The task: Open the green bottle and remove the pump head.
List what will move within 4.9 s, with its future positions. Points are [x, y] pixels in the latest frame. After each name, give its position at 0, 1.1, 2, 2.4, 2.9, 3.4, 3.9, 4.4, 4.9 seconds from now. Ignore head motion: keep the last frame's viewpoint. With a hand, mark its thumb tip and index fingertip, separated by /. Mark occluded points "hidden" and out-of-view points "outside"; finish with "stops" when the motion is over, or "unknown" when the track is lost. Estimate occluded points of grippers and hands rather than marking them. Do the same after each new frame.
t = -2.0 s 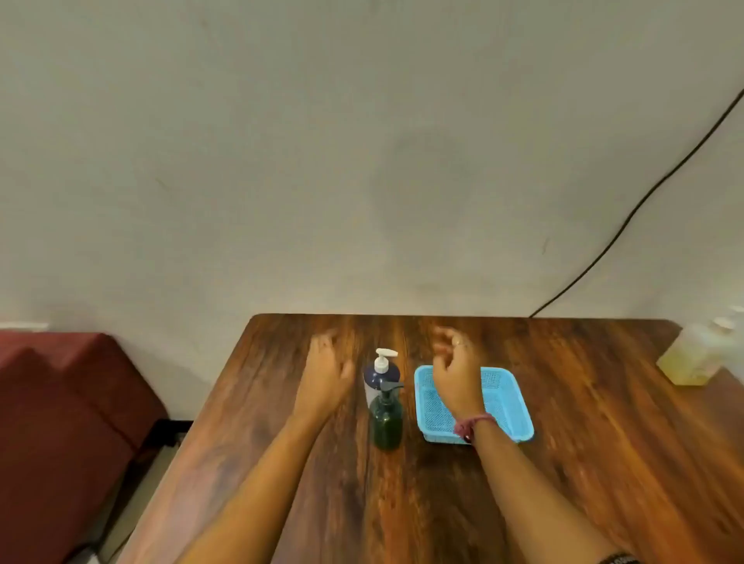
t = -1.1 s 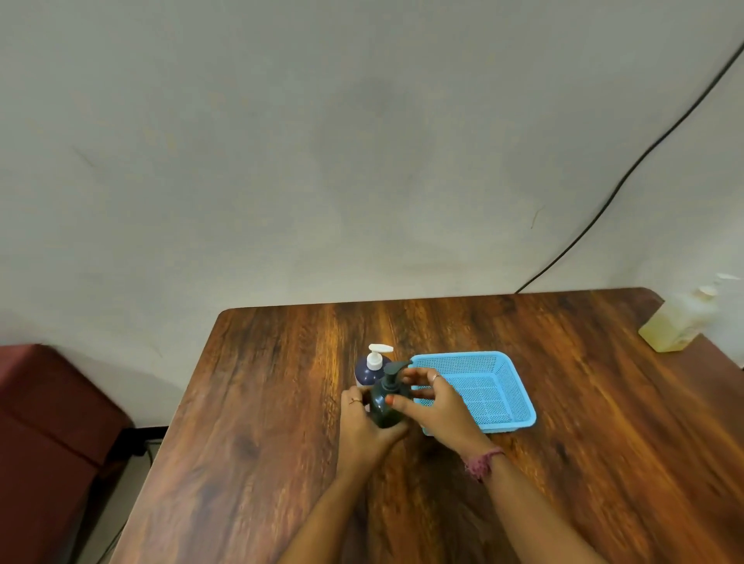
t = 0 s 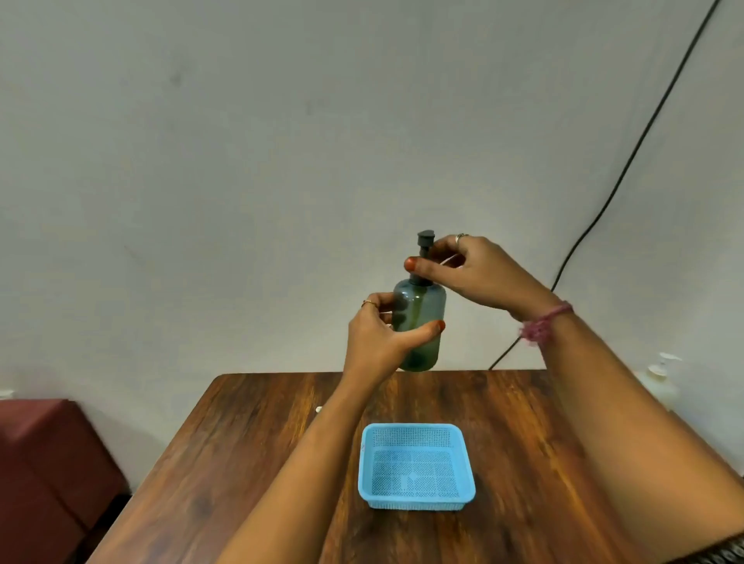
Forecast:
green bottle: [418, 323] [438, 294] [434, 301] [434, 303] [417, 320] [356, 356] [334, 429] [355, 561] outside
dark green pump head with yellow tube: [422, 270] [440, 241] [436, 248] [438, 252] [443, 237] [430, 252] [453, 374] outside outside
left hand: [440, 323]/[402, 291] [458, 293]/[417, 266] [454, 300]/[414, 274] [456, 303]/[414, 277] [437, 325]/[397, 294] [377, 364]/[346, 328] [355, 449]/[335, 402] outside/[354, 538] outside/[355, 557]
right hand: [410, 260]/[419, 258] [428, 229]/[445, 204] [433, 237]/[449, 207] [423, 243]/[451, 207] [430, 235]/[460, 203] [418, 236]/[450, 221] [455, 378]/[469, 367] outside outside

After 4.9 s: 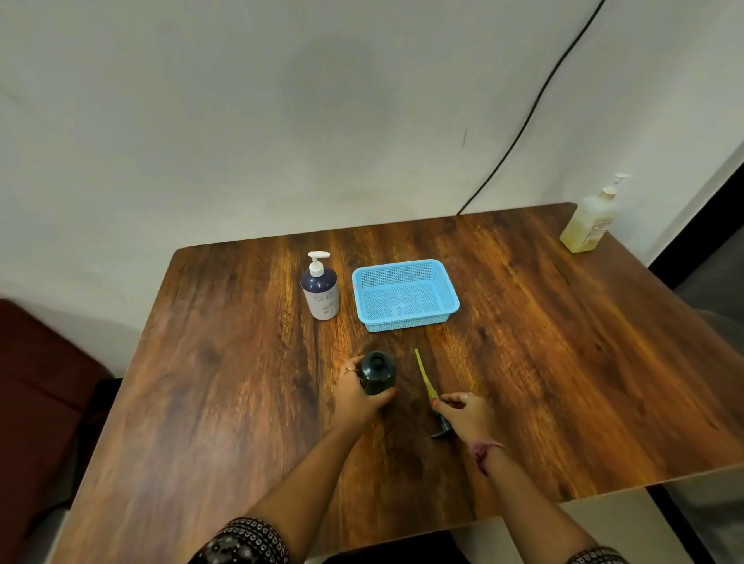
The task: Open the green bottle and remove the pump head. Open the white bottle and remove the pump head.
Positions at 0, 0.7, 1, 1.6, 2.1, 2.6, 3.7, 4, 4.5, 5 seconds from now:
dark green pump head with yellow tube: [436, 402] [422, 390] stops
white bottle of yellow liquid: [588, 223] [588, 223] [588, 223] [588, 223] [591, 219] [592, 218] [454, 156] [420, 163] [413, 176] [418, 175]
white pump head with tube: [609, 192] [609, 192] [609, 192] [609, 192] [597, 198] [598, 192] [455, 82] [426, 77] [414, 95] [425, 92]
left hand: [395, 391]/[368, 361] [423, 297]/[397, 274] [513, 246]/[484, 223] [618, 219]/[582, 196] [608, 222]/[577, 205] [607, 220]/[576, 203] [465, 150]/[424, 124] [435, 149]/[393, 120] [430, 161]/[388, 134] [435, 163]/[393, 135]
right hand: [433, 401]/[438, 400] [493, 310]/[498, 311] [582, 235]/[586, 231] [621, 188]/[631, 184] [592, 202]/[599, 194] [595, 196]/[597, 189] [452, 86]/[449, 80] [417, 88]/[420, 74] [419, 96]/[421, 72] [417, 110]/[410, 84]

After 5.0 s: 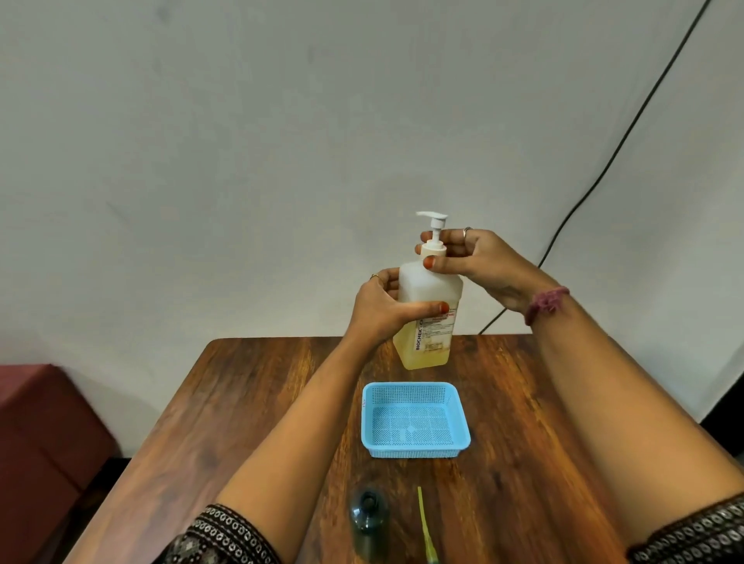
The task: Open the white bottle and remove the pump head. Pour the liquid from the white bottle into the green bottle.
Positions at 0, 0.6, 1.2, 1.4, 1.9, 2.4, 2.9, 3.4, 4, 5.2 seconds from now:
white bottle of yellow liquid: [427, 312] [423, 309] [419, 315] [421, 320] [415, 335] [408, 341] [414, 349] [447, 377] [497, 503] [485, 537]
white pump head with tube: [434, 248] [429, 242] [427, 249] [428, 252] [453, 226] [492, 212] [517, 216] [581, 287] [566, 522] outside
left hand: [441, 305]/[408, 274] [439, 300]/[405, 269] [436, 308]/[404, 275] [437, 313]/[404, 280] [432, 331]/[402, 294] [425, 338]/[394, 302] [432, 347]/[400, 309] [464, 382]/[433, 335] [511, 519]/[475, 460] [465, 548]/[427, 454]
right hand: [424, 263]/[422, 239] [411, 253]/[427, 225] [417, 248]/[445, 216] [414, 254]/[452, 216] [445, 224]/[478, 195] [499, 189]/[531, 170] [526, 191]/[555, 178] [594, 281]/[618, 276] [566, 534]/[582, 538] outside/[560, 548]

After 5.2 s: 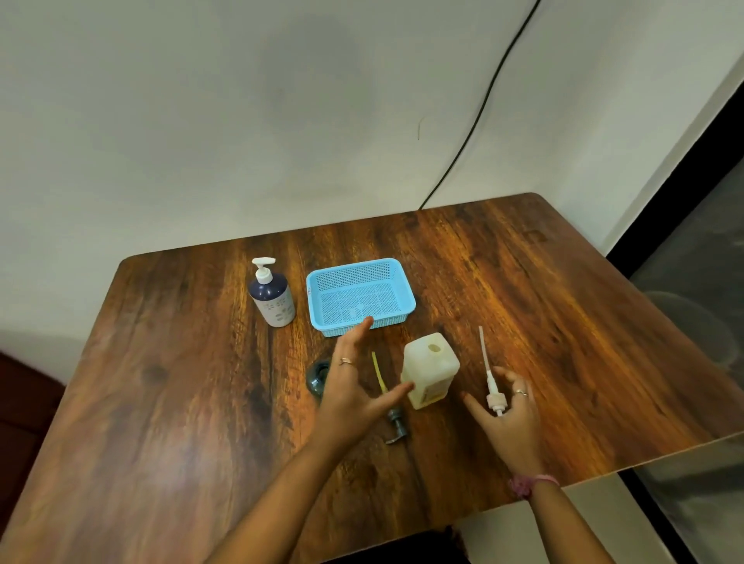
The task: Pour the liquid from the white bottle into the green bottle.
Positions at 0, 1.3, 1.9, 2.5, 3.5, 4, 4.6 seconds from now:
green bottle: [319, 379] [349, 249] [393, 32] outside outside stops
white bottle of yellow liquid: [429, 371] [438, 241] outside outside outside outside outside
left hand: [412, 383]/[370, 315] [380, 260]/[336, 219] [430, 25]/outside outside outside stops
right hand: [465, 395]/[492, 369] [418, 250]/[453, 215] [437, 13]/outside outside outside outside outside

